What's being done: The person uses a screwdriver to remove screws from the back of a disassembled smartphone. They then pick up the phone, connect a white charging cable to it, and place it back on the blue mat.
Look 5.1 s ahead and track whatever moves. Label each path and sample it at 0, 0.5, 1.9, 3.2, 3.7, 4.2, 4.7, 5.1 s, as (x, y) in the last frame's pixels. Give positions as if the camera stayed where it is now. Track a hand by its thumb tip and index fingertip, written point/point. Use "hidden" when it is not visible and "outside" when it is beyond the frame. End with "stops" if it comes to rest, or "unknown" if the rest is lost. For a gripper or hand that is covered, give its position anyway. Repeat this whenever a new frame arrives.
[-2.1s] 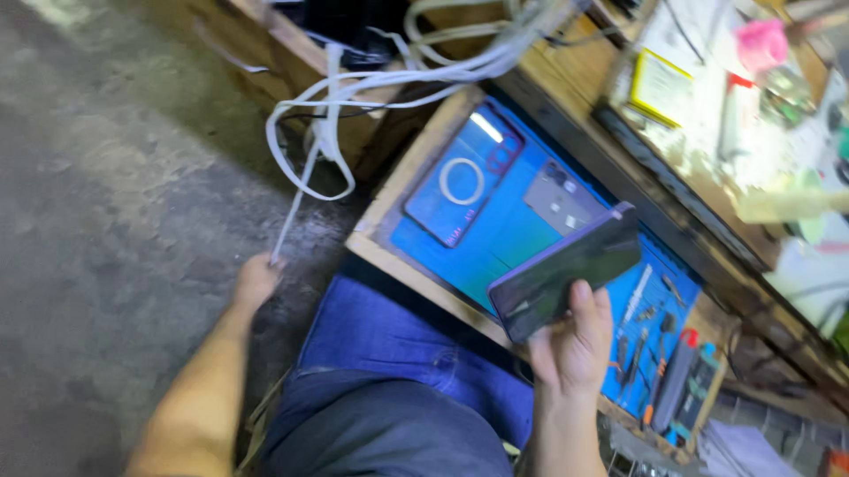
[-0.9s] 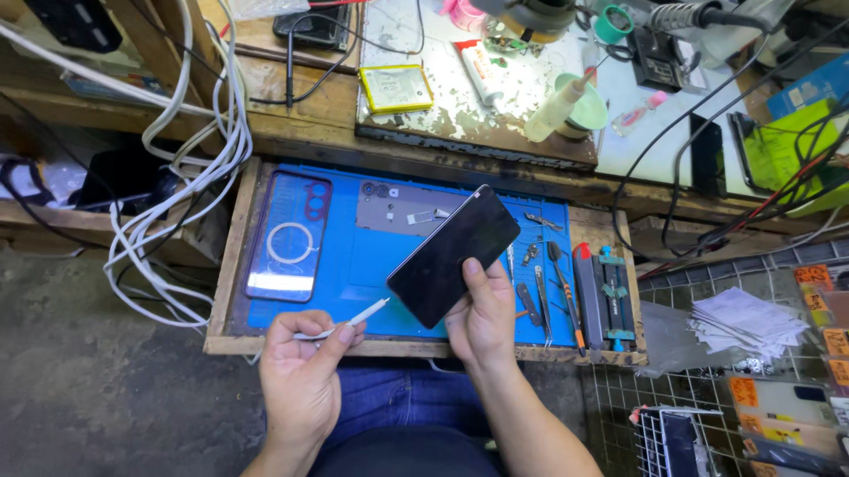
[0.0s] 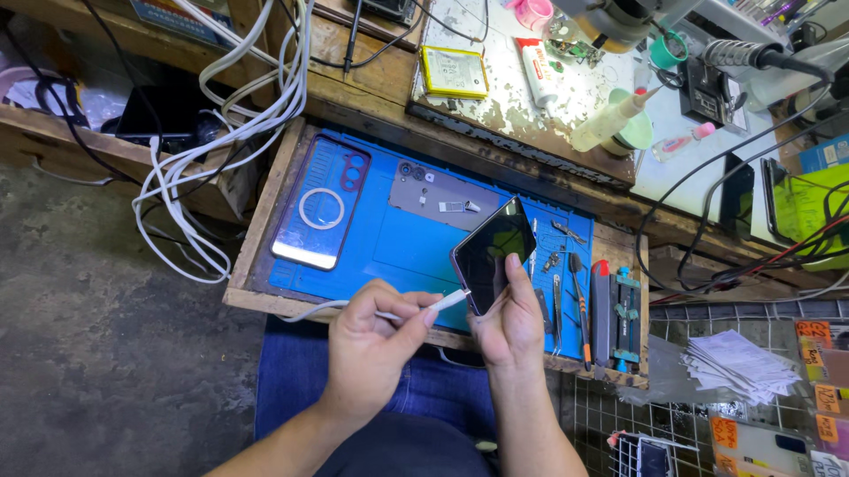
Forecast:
black-screen purple smartphone: (494, 253) (493, 252) (490, 236) (497, 229) (487, 244) (486, 249) stops
white charging cable: (435, 306) (433, 308) (325, 343) stops
white charging cable: hidden hidden hidden (156, 380) (142, 452) (166, 460) (181, 435) (184, 423)
tangled bundle of white and black cables: (188, 183) (188, 183) (176, 170) (184, 214) (120, 245) (124, 251) (136, 242) (156, 239)
left hand: (428, 318)/(413, 317) (428, 321)/(409, 319) (86, 222)/(92, 218) (138, 319)/(160, 315) (23, 376)/(114, 357) (19, 358)/(92, 352) (48, 346)/(111, 343) (101, 340)/(145, 324)
right hand: (514, 258)/(499, 241) (514, 256)/(497, 241) (505, 235)/(491, 222) (512, 231)/(496, 217) (502, 247)/(487, 234) (500, 255)/(491, 247) stops

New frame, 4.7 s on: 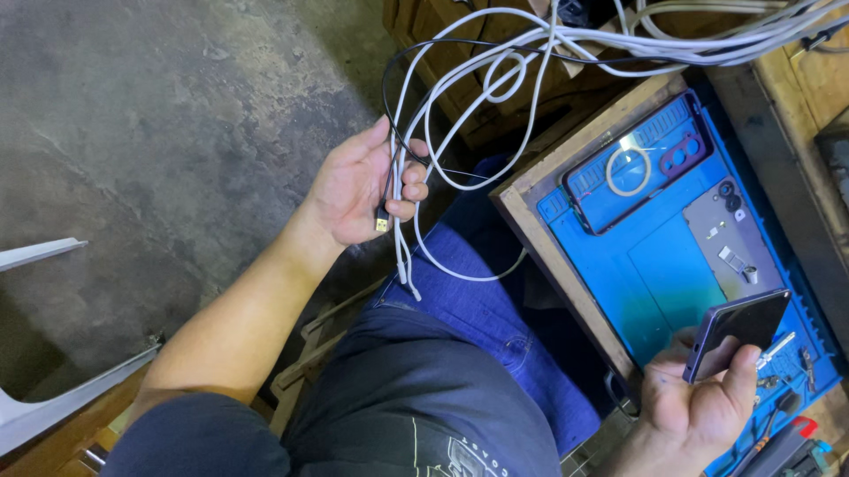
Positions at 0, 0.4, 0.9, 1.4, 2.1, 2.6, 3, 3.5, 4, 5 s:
black-screen purple smartphone: (740, 333) (741, 331) (739, 329) (733, 329) (729, 330) (724, 332) (721, 329) (708, 325) (700, 318) (750, 338)
white charging cable: (403, 265) (387, 252) (390, 246) (395, 253) (404, 269) (401, 277) (476, 293) (570, 300) (613, 314) (617, 300)
tangled bundle of white and black cables: (464, 82) (460, 88) (462, 88) (461, 92) (468, 96) (476, 90) (512, 97) (598, 114) (627, 121) (628, 105)
left hand: (379, 120)/(417, 154) (390, 142)/(418, 154) (396, 146)/(423, 158) (393, 146)/(424, 161) (417, 193)/(418, 182) (400, 248)/(395, 206) (454, 287)/(470, 255) (557, 293)/(555, 280) (600, 306)/(600, 296) (607, 298)/(602, 289)
right hand: (754, 350)/(745, 337) (754, 347)/(747, 333) (751, 343)/(744, 329) (747, 343)/(741, 326) (746, 346)/(734, 337) (741, 352)/(730, 343) (740, 351)/(734, 327) (732, 345)/(728, 306) (721, 338)/(718, 307) (736, 358)/(761, 339)

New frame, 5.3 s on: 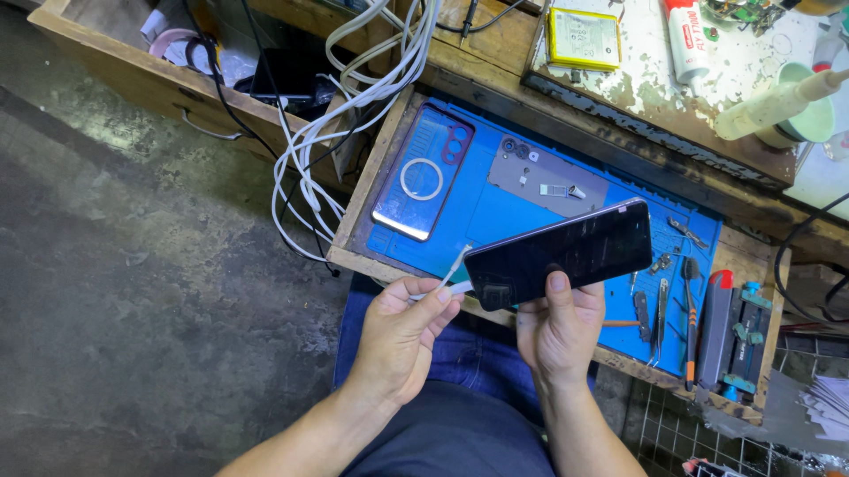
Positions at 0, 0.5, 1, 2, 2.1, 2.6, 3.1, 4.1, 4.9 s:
black-screen purple smartphone: (558, 254) (553, 256) (540, 272) (511, 250) (510, 249) (507, 252) (511, 249) (494, 242) (515, 257)
white charging cable: (452, 289) (451, 312) hidden hidden hidden hidden hidden hidden hidden
tangled bundle of white and black cables: (312, 166) (333, 151) stops
left hand: (439, 291)/(436, 284) (419, 341)/(418, 315) (521, 347)/(504, 241) (509, 321)/(478, 214) (508, 319)/(478, 215) (505, 319)/(473, 217) (506, 320)/(476, 218) (501, 324)/(462, 221) (511, 326)/(478, 226)
right hand: (556, 275)/(569, 243) (556, 274)/(564, 242) (516, 301)/(523, 266) (511, 299)/(521, 257) (512, 299)/(519, 256) (511, 300)/(517, 259) (512, 299)/(519, 254) (494, 287)/(497, 250) (515, 304)/(518, 263)

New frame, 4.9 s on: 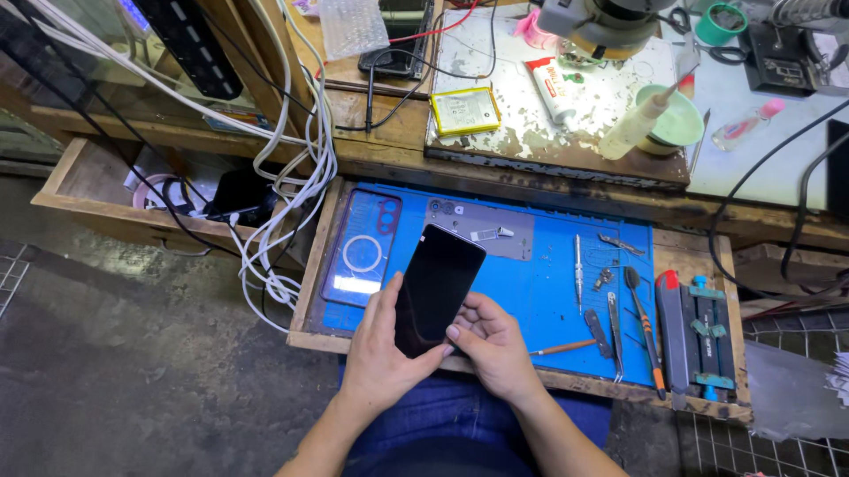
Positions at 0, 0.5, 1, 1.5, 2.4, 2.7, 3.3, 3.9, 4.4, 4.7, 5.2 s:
black-screen purple smartphone: (438, 289) (436, 294) (434, 291) (436, 292) (436, 294) (431, 304) (432, 305) (442, 280) (434, 280) (454, 287) (494, 291)
white charging cable: hidden hidden hidden hidden hidden (387, 390) (395, 382) (390, 383) (385, 383) (397, 375) (417, 361)
left hand: (447, 350)/(394, 271) (445, 353)/(396, 272) (445, 354)/(395, 271) (443, 354)/(393, 272) (440, 360)/(394, 274) (404, 334)/(398, 287) (406, 340)/(397, 306) (445, 353)/(393, 271) (418, 341)/(426, 275) (454, 356)/(432, 272) (440, 369)/(416, 321)
right hand: (451, 330)/(447, 293) (465, 316)/(449, 300) (463, 317)/(461, 312) (463, 317)/(462, 315) (461, 324)/(460, 316) (459, 322)/(455, 314) (453, 328)/(456, 310) (454, 318)/(456, 301) (453, 325)/(446, 284) (458, 332)/(448, 275) (495, 322)/(482, 259)

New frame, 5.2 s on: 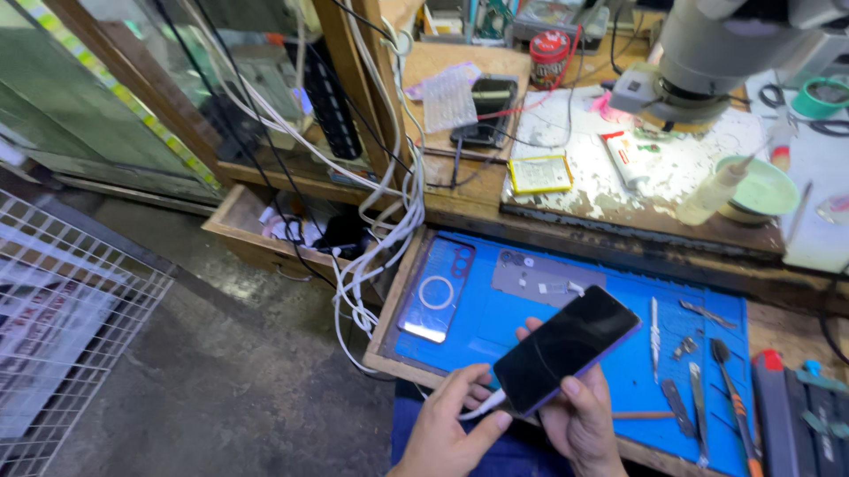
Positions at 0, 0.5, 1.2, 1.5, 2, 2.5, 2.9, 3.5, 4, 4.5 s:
white charging cable: (486, 404) (490, 404) (474, 418) (474, 420) (473, 420) (477, 411) (501, 405) (501, 406) (497, 408) (491, 421)
left hand: (507, 415)/(489, 366) (502, 402)/(502, 397) (488, 417)/(487, 409) (488, 419)/(488, 410) (489, 418)/(488, 411) (489, 412)/(488, 401) (511, 409)/(510, 401) (507, 409)/(508, 401) (505, 408)/(506, 401) (504, 413)/(504, 408)
right hand: (565, 378)/(557, 319) (570, 386)/(557, 332) (586, 374)/(571, 319) (582, 374)/(571, 321) (581, 375)/(570, 321) (589, 366)/(556, 316) (597, 371)/(569, 321) (590, 379)/(568, 325) (575, 390)/(561, 331) (565, 398)/(549, 338)

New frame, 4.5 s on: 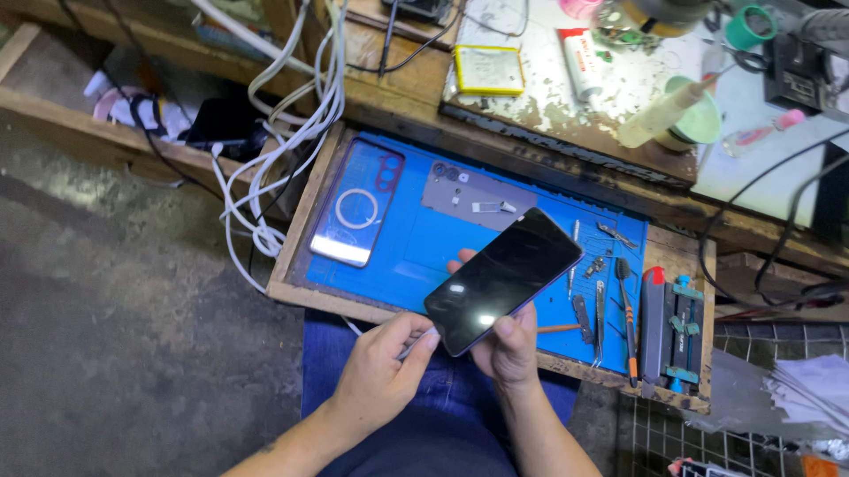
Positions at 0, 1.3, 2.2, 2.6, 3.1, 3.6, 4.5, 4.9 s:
black-screen purple smartphone: (503, 281) (485, 285) (469, 269) (466, 269) (465, 263) (456, 253) (456, 247) (498, 241)
white charging cable: (417, 343) (420, 348) (388, 326) (382, 333) (390, 334) (392, 332) (394, 329) hidden
left hand: (431, 335)/(430, 329) (464, 352)/(438, 295) (425, 300)/(433, 280) (429, 301)/(430, 282) (440, 294)/(447, 270) (432, 284)/(437, 259) (432, 277)/(436, 251) (452, 273)/(456, 247)
right hand: (500, 321)/(482, 254) (477, 316)/(464, 285) (459, 296)/(448, 273) (458, 299)/(445, 277) (462, 293)/(453, 270) (467, 294)/(460, 269) (497, 299)/(498, 276) (578, 323)/(580, 309)

